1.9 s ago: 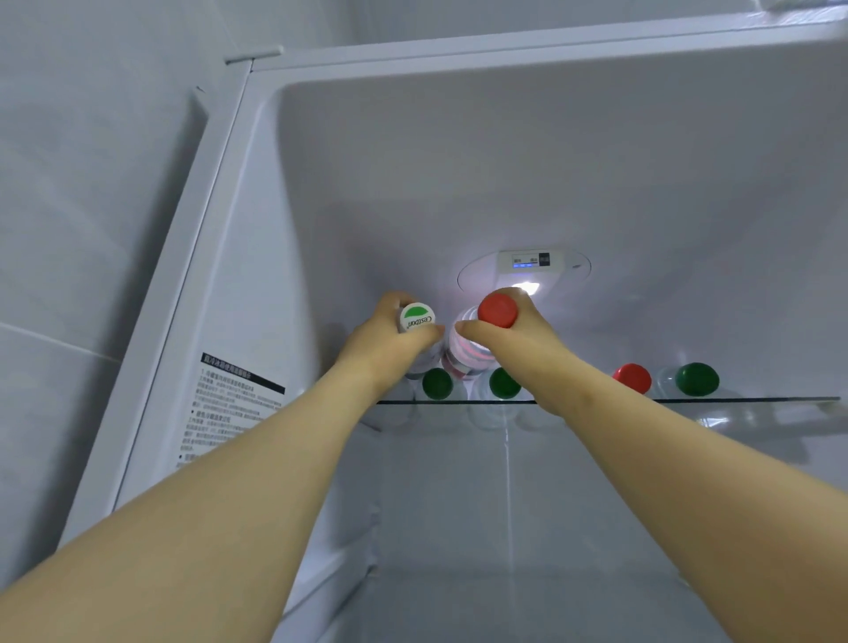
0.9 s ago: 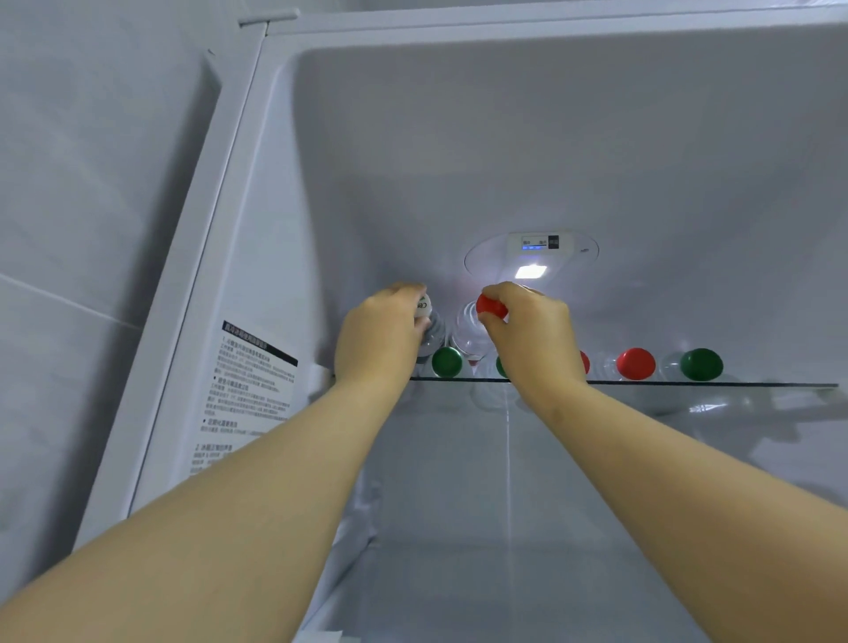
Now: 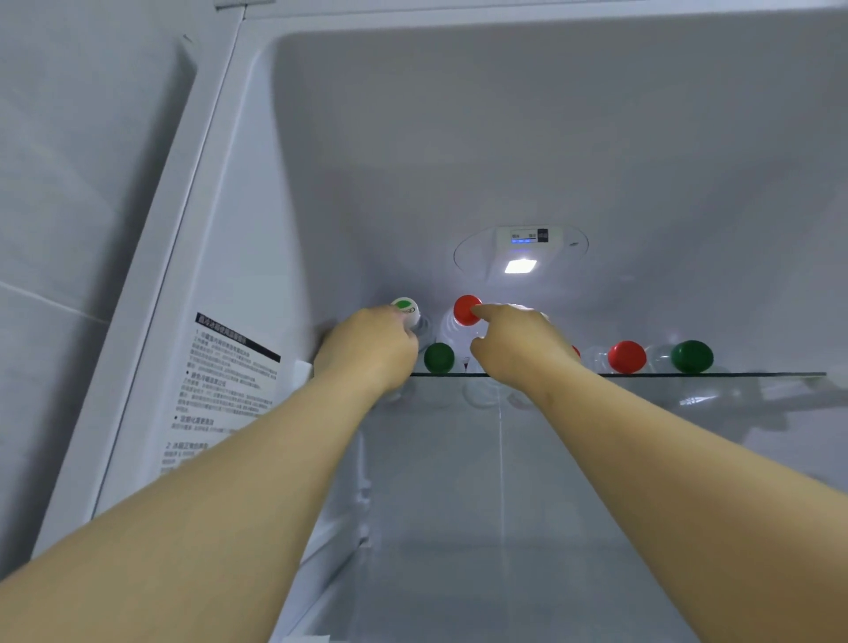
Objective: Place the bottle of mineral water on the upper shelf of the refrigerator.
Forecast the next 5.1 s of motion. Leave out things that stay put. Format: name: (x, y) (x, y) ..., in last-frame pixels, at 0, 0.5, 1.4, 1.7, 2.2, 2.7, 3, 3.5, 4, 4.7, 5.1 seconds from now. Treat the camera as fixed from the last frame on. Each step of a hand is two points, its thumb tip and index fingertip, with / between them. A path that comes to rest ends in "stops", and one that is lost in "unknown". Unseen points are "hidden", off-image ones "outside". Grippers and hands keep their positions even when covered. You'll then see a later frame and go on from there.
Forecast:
left hand: (391, 324)/(410, 313) (400, 348)/(398, 347) outside outside unknown
right hand: (493, 333)/(473, 304) (497, 345)/(504, 301) outside unknown

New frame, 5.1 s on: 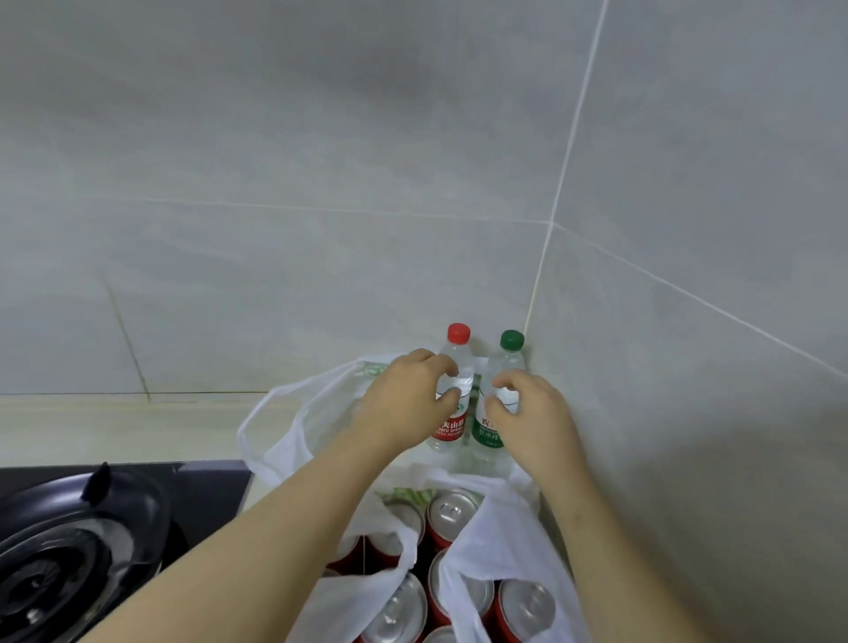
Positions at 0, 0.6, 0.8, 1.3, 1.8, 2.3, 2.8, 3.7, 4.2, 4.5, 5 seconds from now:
red-capped water bottle: (453, 386) (452, 390) (450, 393) (446, 410) (438, 409) (405, 379) (103, 472) hidden hidden hidden hidden
green-capped water bottle: (498, 394) (495, 397) (491, 399) (490, 410) (491, 413) (484, 388) (375, 430) hidden hidden hidden hidden
left hand: (456, 377)/(457, 356) (460, 351)/(462, 317) (465, 355)/(462, 332) (475, 388)/(461, 374) (457, 389)/(450, 374) (418, 357)/(406, 337) (134, 448)/(58, 426) unknown
right hand: (490, 392)/(489, 379) (496, 349)/(498, 329) (490, 361)/(492, 343) (473, 379)/(482, 376) (472, 386)/(478, 380) (479, 361)/(485, 344) (375, 404)/(388, 387) unknown

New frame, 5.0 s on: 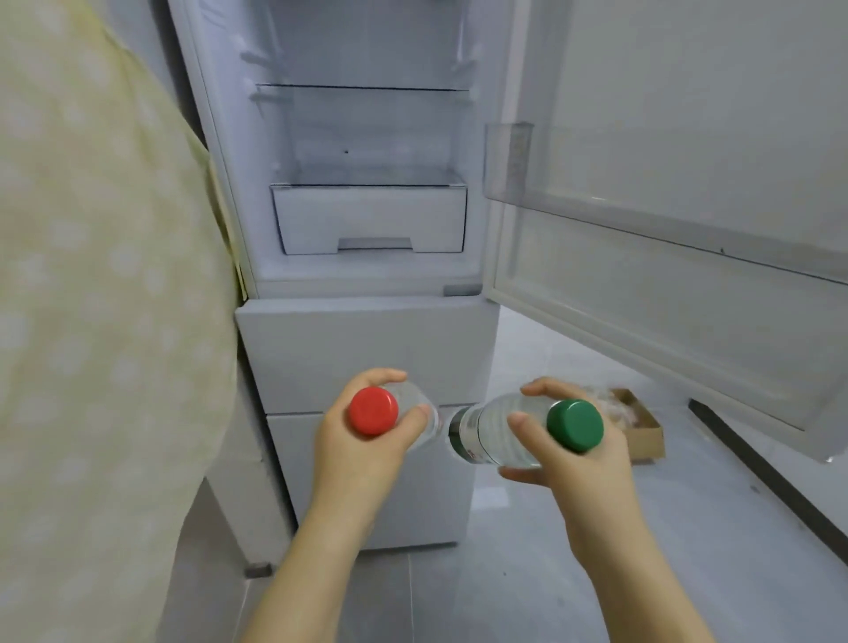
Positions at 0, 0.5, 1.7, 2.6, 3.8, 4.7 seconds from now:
red-capped water bottle: (403, 414) (306, 223) (326, 2) outside outside outside
green-capped water bottle: (509, 431) (380, 237) (404, 29) outside outside outside
left hand: (424, 406)/(411, 376) (326, 215)/(308, 194) (336, 5)/outside outside outside outside
right hand: (507, 414)/(521, 395) (374, 227)/(381, 206) (401, 30)/(414, 9) outside outside outside

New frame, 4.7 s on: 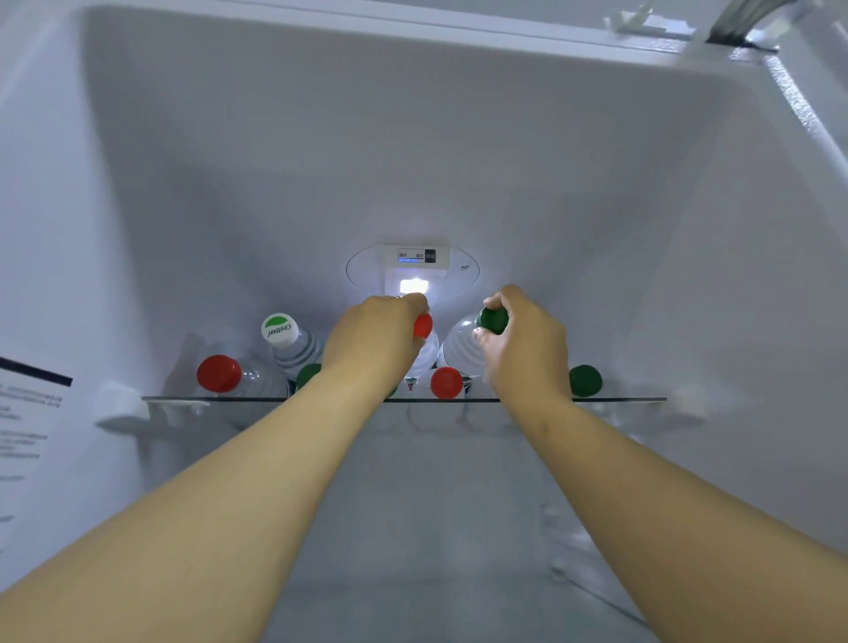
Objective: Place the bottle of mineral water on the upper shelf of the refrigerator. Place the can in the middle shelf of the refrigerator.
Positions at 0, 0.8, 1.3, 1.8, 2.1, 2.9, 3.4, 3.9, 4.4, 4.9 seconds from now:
left hand: (406, 323)/(412, 309) (395, 335)/(410, 330) (392, 379)/(393, 364) outside outside unknown
right hand: (490, 322)/(483, 306) (470, 349)/(478, 294) (479, 388)/(497, 359) outside unknown

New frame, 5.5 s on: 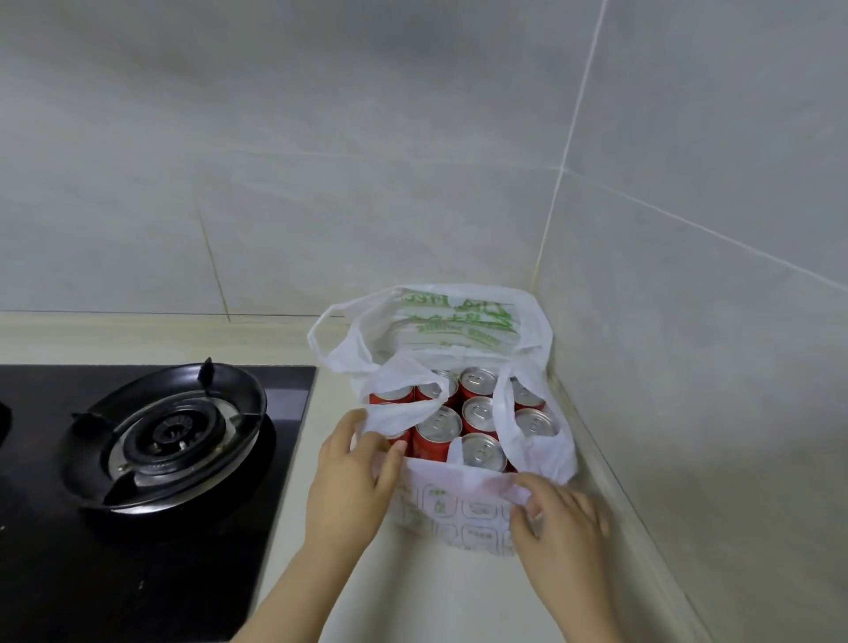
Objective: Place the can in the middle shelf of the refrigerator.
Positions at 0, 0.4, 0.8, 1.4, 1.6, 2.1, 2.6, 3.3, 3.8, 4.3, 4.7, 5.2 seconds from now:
white plastic bag of cans: (461, 471) (449, 458) (441, 458) (454, 473) (448, 459) (464, 470) (464, 481) (454, 453) (459, 460) (461, 486) (459, 504) (450, 527)
left hand: (406, 444)/(391, 455) (365, 445)/(390, 403) (336, 444)/(343, 443) (369, 434)/(373, 449) (377, 381)/(372, 375) (385, 406)/(384, 387) (371, 409)/(376, 408) (393, 378)/(402, 365) (365, 390)/(371, 386) (364, 435)/(362, 416) (346, 467)/(362, 458) (390, 520)/(364, 477)
right hand: (523, 510)/(510, 490) (496, 484)/(498, 446) (481, 482)/(490, 475) (502, 496)/(507, 483) (510, 443)/(537, 406) (559, 464)/(550, 457) (558, 453)/(545, 457) (539, 373)/(529, 380) (551, 386)/(532, 401) (544, 474)/(539, 477) (547, 477)/(534, 467) (487, 547)/(518, 508)

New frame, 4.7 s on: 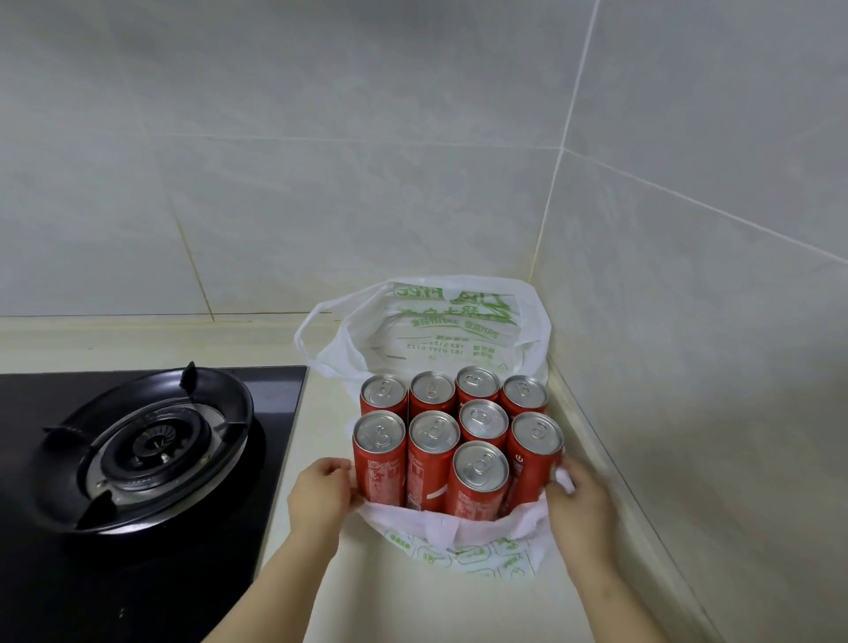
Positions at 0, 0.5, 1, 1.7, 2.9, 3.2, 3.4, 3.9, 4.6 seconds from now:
white plastic bag of cans: (457, 530) (449, 551) (421, 594) (421, 594) (421, 594) (421, 594) (421, 594) hidden hidden
red soda can: (380, 457) (380, 457) (376, 474) (384, 474) (288, 458) (191, 504) (103, 594) hidden hidden
red soda can: (477, 483) (477, 483) (477, 483) (473, 497) (404, 471) (299, 500) (230, 545) hidden hidden
left hand: (339, 478)/(355, 467) (387, 533)/(358, 486) (399, 451)/(378, 415) (404, 487)/(385, 427) (326, 456)/(293, 393) (240, 499)/(194, 437) (160, 582)/(98, 521) unknown
right hand: (551, 483)/(538, 474) (490, 558)/(521, 515) (495, 478)/(501, 470) (439, 498)/(481, 453) (367, 476)/(398, 426) (250, 519)/(293, 438) (174, 580)/(206, 485) unknown

